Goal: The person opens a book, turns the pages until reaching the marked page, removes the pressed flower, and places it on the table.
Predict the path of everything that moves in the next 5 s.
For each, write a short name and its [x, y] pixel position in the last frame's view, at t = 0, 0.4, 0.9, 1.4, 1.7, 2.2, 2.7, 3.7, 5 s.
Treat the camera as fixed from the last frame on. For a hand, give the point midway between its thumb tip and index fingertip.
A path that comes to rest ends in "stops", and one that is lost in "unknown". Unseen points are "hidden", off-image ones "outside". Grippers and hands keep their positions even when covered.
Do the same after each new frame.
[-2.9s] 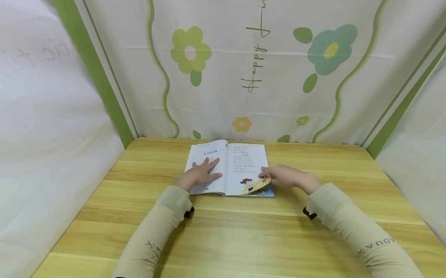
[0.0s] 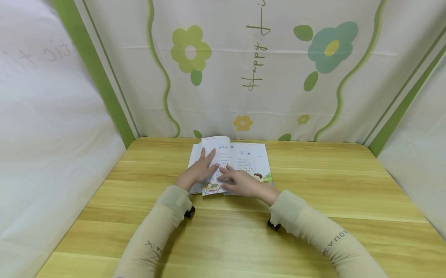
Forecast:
right hand: [219, 185] [218, 183] [240, 187] [253, 191] [255, 190] [257, 189] [263, 189] [260, 185] [239, 157]

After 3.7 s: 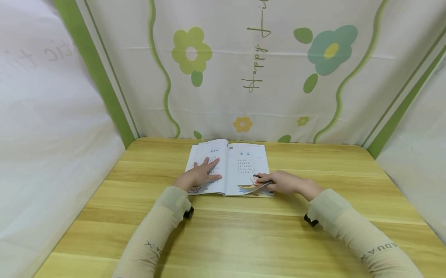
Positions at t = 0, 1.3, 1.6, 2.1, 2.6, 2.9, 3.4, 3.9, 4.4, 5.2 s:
right hand: [260, 186] [240, 158] [229, 166] [222, 177] [225, 182] [225, 184] [217, 188] [216, 190] [220, 189] [246, 167]

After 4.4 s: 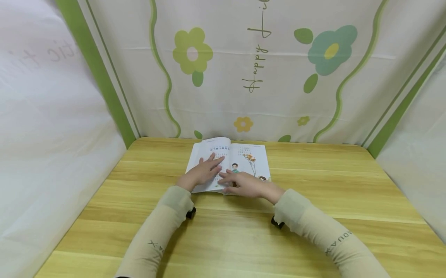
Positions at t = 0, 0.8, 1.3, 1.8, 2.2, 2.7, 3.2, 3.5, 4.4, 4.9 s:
orange pressed flower: [252, 161] [252, 161] [252, 161] [252, 161] [250, 161] [246, 163] [246, 162] [246, 162] [253, 157] [263, 151]
right hand: [221, 188] [246, 167] [254, 165] [256, 169] [255, 172] [254, 172] [255, 171] [255, 172] [259, 167] [269, 163]

